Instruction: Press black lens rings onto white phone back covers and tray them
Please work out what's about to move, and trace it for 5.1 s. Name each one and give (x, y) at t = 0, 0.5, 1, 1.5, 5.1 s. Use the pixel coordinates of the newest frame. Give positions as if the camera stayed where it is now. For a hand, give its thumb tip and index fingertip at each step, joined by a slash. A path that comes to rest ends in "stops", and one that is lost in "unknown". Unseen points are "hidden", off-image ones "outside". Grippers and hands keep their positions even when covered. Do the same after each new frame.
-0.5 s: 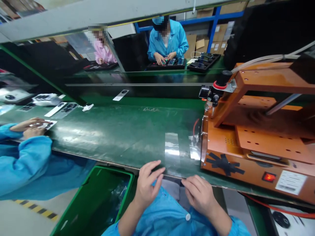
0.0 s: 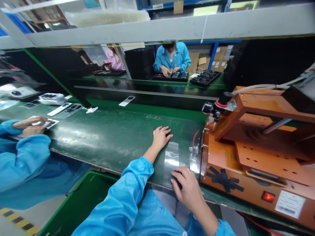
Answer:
white phone back cover: (127, 101) (127, 101) (127, 101) (127, 101) (162, 147)
clear plastic film sheet: (171, 157) (172, 165) (170, 171) (170, 173) hidden
left hand: (171, 135)/(171, 131) (173, 160)/(173, 156) (170, 166)/(170, 165) (172, 167)/(172, 166) (155, 153)/(157, 144)
right hand: (175, 180)/(172, 175) (181, 176)/(178, 171) (178, 167)/(175, 160) (177, 168)/(174, 166) (185, 183)/(183, 185)

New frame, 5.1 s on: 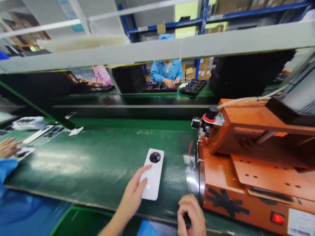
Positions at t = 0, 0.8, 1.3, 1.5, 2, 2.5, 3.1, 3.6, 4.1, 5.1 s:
white phone back cover: (264, 189) (264, 189) hidden hidden hidden hidden hidden hidden hidden (258, 166)
white phone back cover: (152, 174) (154, 214) (151, 211) (152, 211) (153, 209) (155, 208) (155, 208) (155, 208) outside (306, 213)
small clear lens film: hidden (170, 190) (157, 188) (157, 188) (158, 188) (158, 188) (159, 187) (158, 189) (169, 216) hidden
left hand: (146, 177)/(149, 165) outside/(156, 211) (167, 235)/(159, 205) (167, 234)/(160, 206) (166, 232)/(159, 206) (166, 231)/(160, 206) (164, 229)/(159, 207) (163, 227)/(159, 206) (158, 203)/(160, 191) (268, 154)/(265, 158)
right hand: (183, 215)/(180, 219) (169, 181)/(170, 186) (160, 184)/(160, 188) (161, 183)/(160, 187) (162, 180)/(162, 183) (163, 179)/(163, 182) (163, 179)/(163, 182) (166, 184)/(165, 177) outside (314, 228)/(294, 205)

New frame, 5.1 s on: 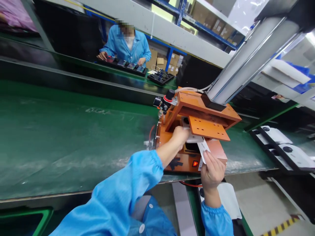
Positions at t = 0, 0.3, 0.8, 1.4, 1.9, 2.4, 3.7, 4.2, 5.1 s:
white phone back cover: (192, 135) (168, 180) (163, 204) (171, 195) (178, 189) (218, 212) (205, 204) (203, 202) (201, 201)
white phone back cover: (204, 151) (200, 145) (190, 137) (190, 151) stops
left hand: (197, 126)/(196, 129) (168, 182)/(168, 186) (158, 208)/(158, 213) (163, 189)/(161, 196) (167, 195)/(167, 200) (149, 201)/(157, 190) (124, 173)/(124, 169) stops
right hand: (208, 162)/(203, 153) (203, 151)/(196, 143) (192, 146)/(188, 140) (213, 178)/(217, 168) (208, 190)/(212, 180) (215, 216)/(215, 217) (204, 208)/(206, 208) (202, 204)/(205, 204) (203, 205)/(204, 201)

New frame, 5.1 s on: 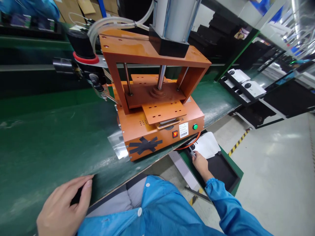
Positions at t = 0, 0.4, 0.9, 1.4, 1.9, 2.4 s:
right hand: (194, 157)/(194, 153) (192, 157)/(194, 153) (191, 154)/(194, 153) (193, 152)/(196, 152) (198, 151)/(205, 146) (193, 155)/(194, 153)

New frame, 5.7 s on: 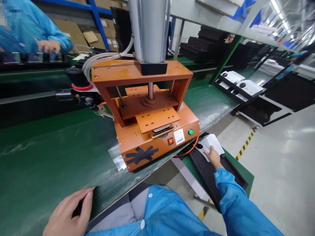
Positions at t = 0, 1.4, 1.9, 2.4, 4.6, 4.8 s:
white phone back cover: (161, 128) (161, 128) (165, 116) (183, 129) hidden hidden
right hand: (204, 151)/(210, 147) (204, 142)/(211, 139) (169, 111)/(168, 108) (194, 134)/(191, 131) (107, 200)/(105, 195) (115, 194)/(113, 197)

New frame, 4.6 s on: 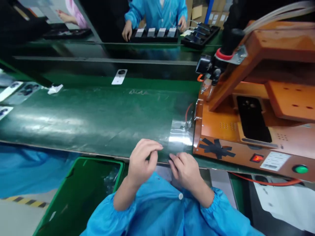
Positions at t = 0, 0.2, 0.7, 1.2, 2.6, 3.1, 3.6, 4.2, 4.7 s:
white phone back cover: (119, 77) (119, 77) (119, 77) (119, 77) (132, 71) (137, 66) (143, 93) (155, 146) (153, 144)
right hand: (170, 162)/(169, 156) (176, 162)/(174, 163) (175, 152)/(171, 148) (175, 141)/(175, 143) unknown

